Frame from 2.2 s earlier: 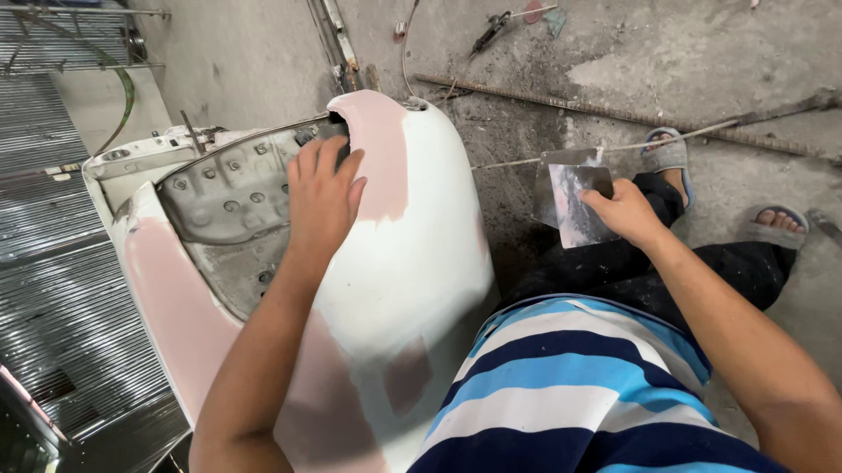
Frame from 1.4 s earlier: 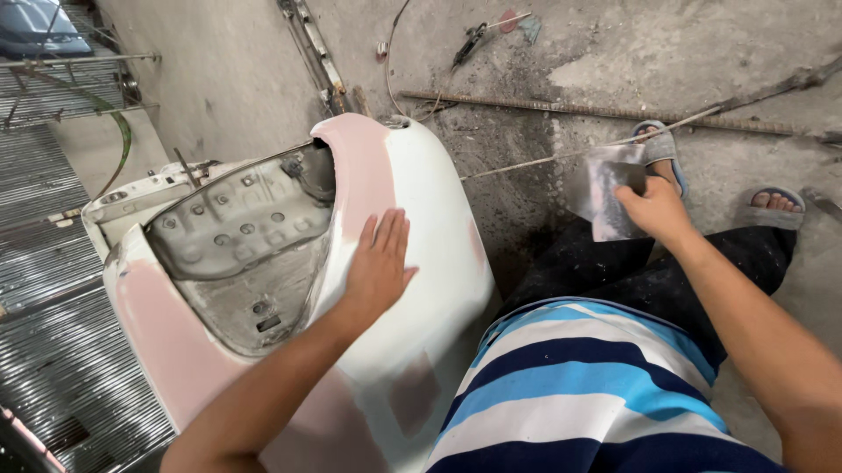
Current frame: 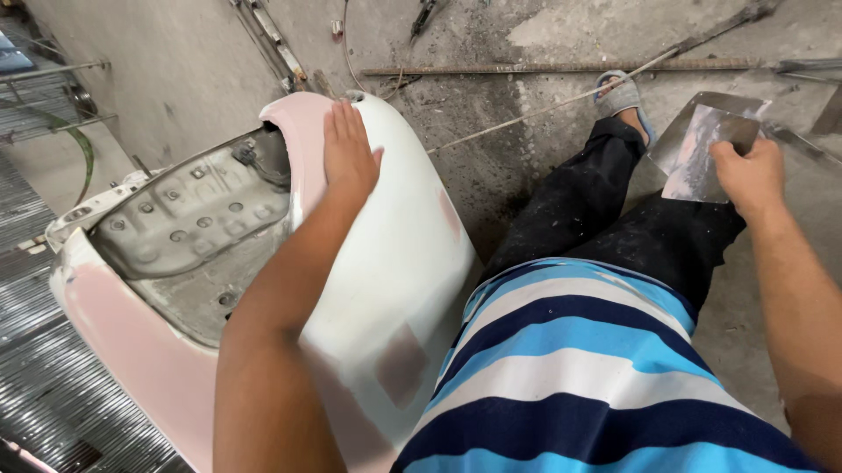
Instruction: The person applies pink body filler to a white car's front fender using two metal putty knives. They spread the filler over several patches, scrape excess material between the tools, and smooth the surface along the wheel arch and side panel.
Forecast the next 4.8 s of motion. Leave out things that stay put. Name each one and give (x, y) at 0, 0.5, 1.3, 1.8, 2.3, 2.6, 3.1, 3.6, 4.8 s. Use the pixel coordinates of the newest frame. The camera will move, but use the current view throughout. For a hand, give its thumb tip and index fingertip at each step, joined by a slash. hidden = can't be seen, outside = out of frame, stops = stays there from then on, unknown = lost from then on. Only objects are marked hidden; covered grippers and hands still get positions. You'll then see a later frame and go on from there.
dark metal putty spreader: (674, 138) (683, 143) (722, 135) (706, 134) (577, 357) (506, 403) outside outside outside
pink-edged metal putty spreader: (708, 155) (713, 160) (753, 152) (744, 140) (631, 379) (588, 472) outside outside outside
left hand: (380, 149)/(354, 107) (385, 131)/(352, 92) (443, 247)/(437, 202) (449, 279)/(435, 239) (487, 372)/(507, 340) (494, 430)/(506, 379) outside outside outside
right hand: (719, 149)/(719, 158) (722, 149)/(724, 165) (763, 148)/(765, 153) (754, 126)/(759, 142) (637, 374)/(615, 352) outside/(574, 446) outside outside outside

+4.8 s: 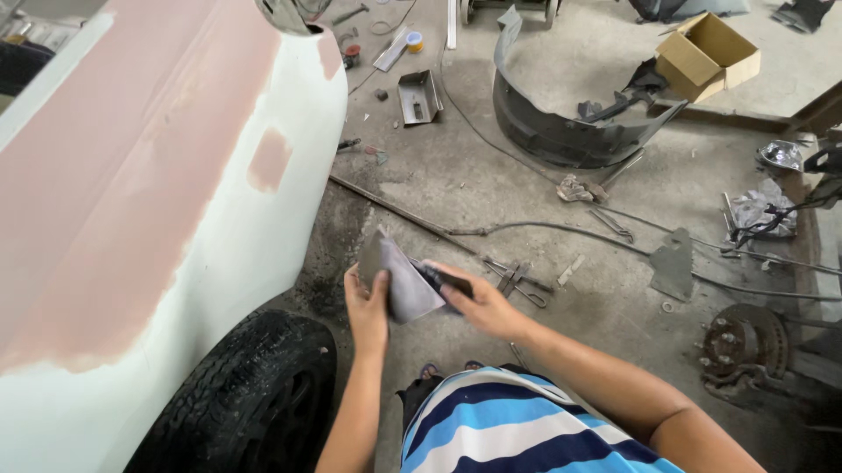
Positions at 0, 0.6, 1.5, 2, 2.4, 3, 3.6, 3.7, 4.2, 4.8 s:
dark metal putty spreader: (392, 279) (396, 258) (419, 306) (413, 304) (387, 308) (410, 333) (410, 361) (372, 372) (372, 363) (383, 343)
pink-edged metal putty spreader: (438, 281) (407, 309) (461, 212) (462, 282) (445, 294) (421, 268) (454, 322) (410, 326) (405, 299) (358, 286)
left hand: (379, 273)/(370, 257) (376, 264)/(419, 245) (402, 298)/(419, 295) (403, 300)/(402, 287) (374, 303)/(378, 291) (398, 325)/(408, 317) (400, 353)/(409, 340) (361, 357)/(373, 340) (353, 352)/(357, 338) (367, 341)/(376, 332)
right hand: (444, 286)/(427, 259) (423, 310)/(400, 285) (459, 197)/(463, 179) (432, 276)/(426, 246) (477, 303)/(436, 317) (472, 217)/(475, 238) (406, 307)/(419, 300) (435, 305)/(453, 296) (445, 271)/(420, 240) (467, 293)/(457, 291)

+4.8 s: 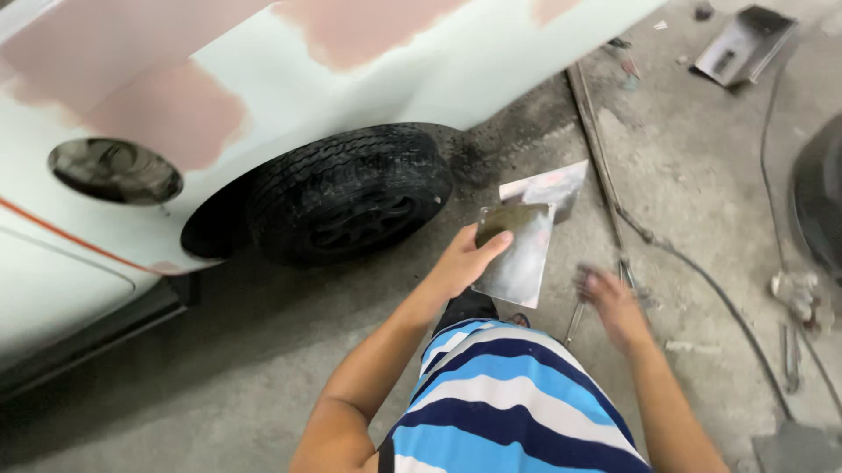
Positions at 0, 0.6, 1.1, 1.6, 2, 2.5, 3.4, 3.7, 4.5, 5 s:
dark metal putty spreader: (516, 252) (524, 264) (510, 281) (475, 241) (398, 296) (307, 366) (187, 415) (183, 442) outside outside
pink-edged metal putty spreader: (547, 191) (550, 200) (563, 226) (511, 195) (442, 268) (352, 382) (232, 413) outside outside outside
left hand: (509, 239)/(517, 238) (517, 242)/(529, 224) (515, 258)/(536, 244) (470, 220)/(479, 222) (401, 270)/(410, 278) (319, 346)/(326, 356) (193, 398)/(217, 405) (192, 434)/(212, 446) outside outside
right hand: (592, 282)/(581, 270) (609, 281)/(591, 288) (557, 275)/(536, 284) (444, 367)/(446, 370) (363, 383)/(355, 386) (298, 408)/(302, 402) (143, 471)/outside outside outside outside

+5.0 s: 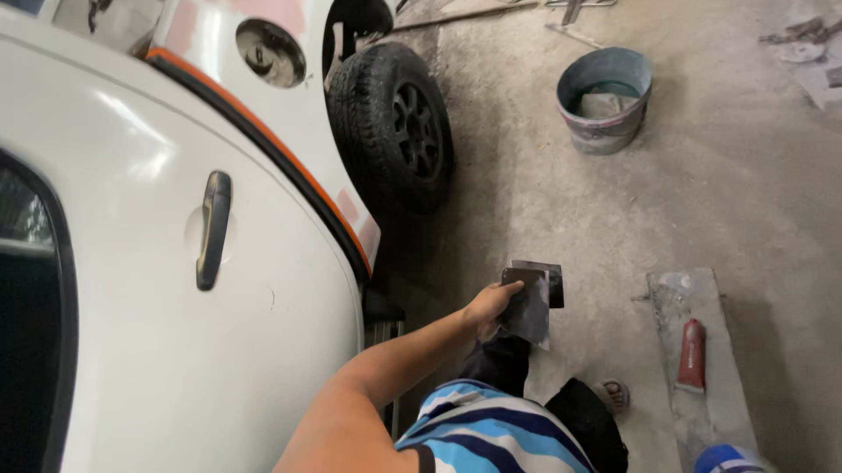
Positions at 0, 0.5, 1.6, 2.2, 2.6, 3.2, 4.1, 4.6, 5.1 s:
dark metal putty spreader: (526, 306) (546, 307) (692, 306) outside outside outside outside outside outside
pink-edged metal putty spreader: (546, 280) (578, 278) (758, 291) outside outside outside outside outside outside
left hand: (522, 279)/(532, 288) (543, 284)/(553, 292) (691, 299)/(692, 307) outside outside outside outside outside outside

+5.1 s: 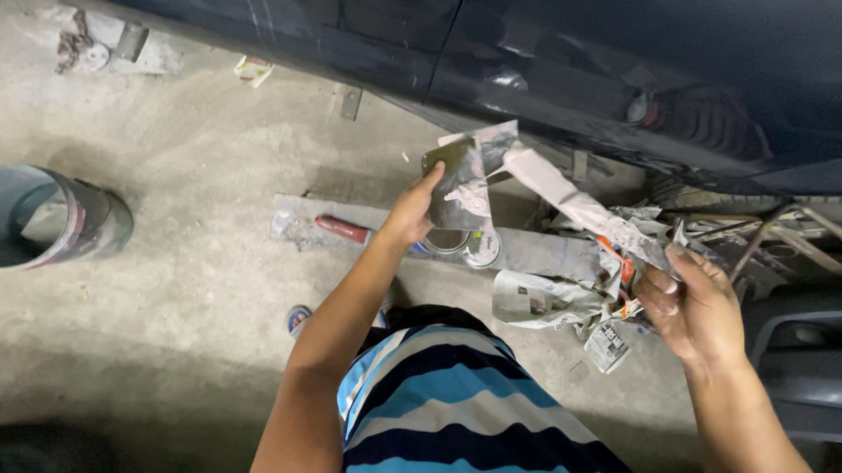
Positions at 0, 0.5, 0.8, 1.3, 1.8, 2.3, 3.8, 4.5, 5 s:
dark metal putty spreader: (458, 187) (336, 221) (315, 274) (304, 346) (296, 376) outside outside (203, 446) (236, 410)
pink-edged metal putty spreader: (491, 145) (348, 180) (315, 227) (281, 301) (267, 328) (128, 438) (16, 459) (102, 385) (166, 338)
filler-coated mixing stick: (585, 210) (488, 237) (452, 241) hidden hidden hidden hidden (481, 309) (481, 309)
red hardener tube: (342, 229) (342, 229) (342, 229) (337, 212) (348, 264) outside outside hidden outside
left hand: (440, 164)/(457, 167) (313, 213)/(337, 206) (284, 269)/(305, 259) (274, 356)/(289, 336) (261, 395)/(280, 368) outside outside outside/(175, 425) (184, 426)/(211, 384)
right hand: (676, 251)/(671, 267) (509, 236)/(512, 249) (443, 234)/(449, 228) (370, 235)/(378, 221) (354, 258)/(344, 255) (287, 303)/(256, 297) (188, 405)/(106, 408) (198, 415)/(178, 424) (235, 377)/(224, 374)

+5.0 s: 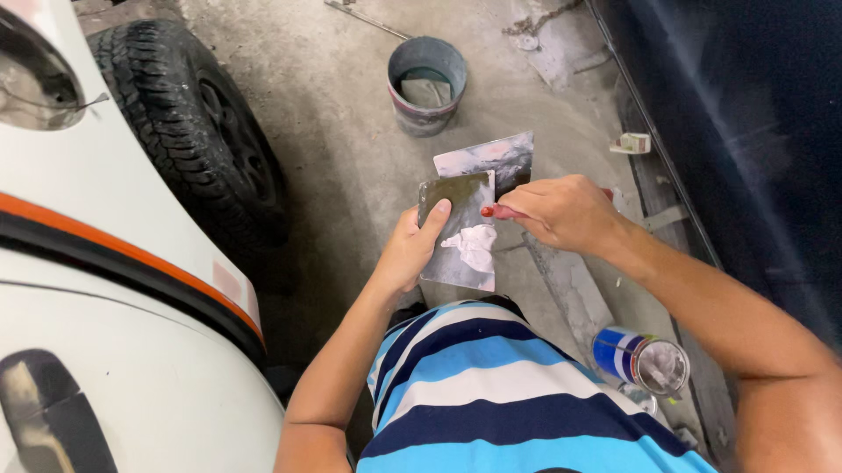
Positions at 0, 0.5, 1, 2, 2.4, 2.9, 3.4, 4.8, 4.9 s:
dark metal putty spreader: (458, 230) (462, 217) (493, 209) (457, 213) (466, 214) (425, 190) (334, 150) outside outside
pink-edged metal putty spreader: (496, 160) (496, 161) (534, 164) (483, 177) (474, 167) (488, 73) (331, 80) outside outside
red hardener tube: (516, 212) (552, 217) (570, 163) (560, 246) (525, 233) (525, 233) hidden hidden hidden
left hand: (444, 203)/(463, 205) (450, 193)/(465, 204) (491, 190)/(501, 202) (439, 193)/(450, 204) (446, 199)/(460, 205) (395, 186)/(409, 182) (308, 143)/(336, 151) outside outside
right hand: (504, 215)/(503, 207) (536, 236)/(530, 230) (542, 206)/(536, 198) (559, 244)/(569, 240) (494, 228)/(482, 239) (504, 72)/(483, 53) (368, 95)/(319, 86) outside outside

